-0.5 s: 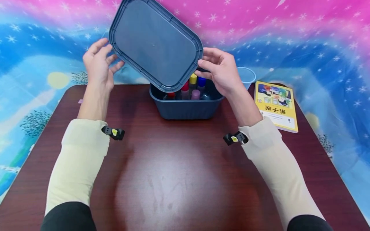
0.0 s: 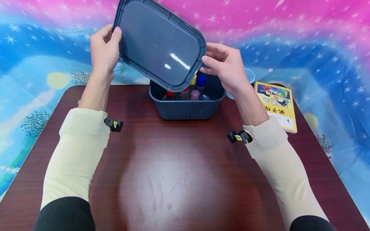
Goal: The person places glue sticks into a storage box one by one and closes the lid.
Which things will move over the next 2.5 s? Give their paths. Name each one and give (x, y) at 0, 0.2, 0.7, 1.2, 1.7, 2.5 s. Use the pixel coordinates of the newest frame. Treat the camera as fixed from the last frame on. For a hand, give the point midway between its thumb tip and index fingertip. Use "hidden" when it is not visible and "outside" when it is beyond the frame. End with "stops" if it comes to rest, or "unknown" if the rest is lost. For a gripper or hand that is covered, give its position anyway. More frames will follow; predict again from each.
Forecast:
dark blue storage box lid: (160, 44) (162, 40) (158, 38) (161, 39) (174, 42) (183, 51)
left hand: (119, 26) (120, 27) (114, 23) (114, 24) (126, 33) (144, 49)
right hand: (204, 50) (211, 44) (214, 40) (219, 45) (226, 47) (234, 58)

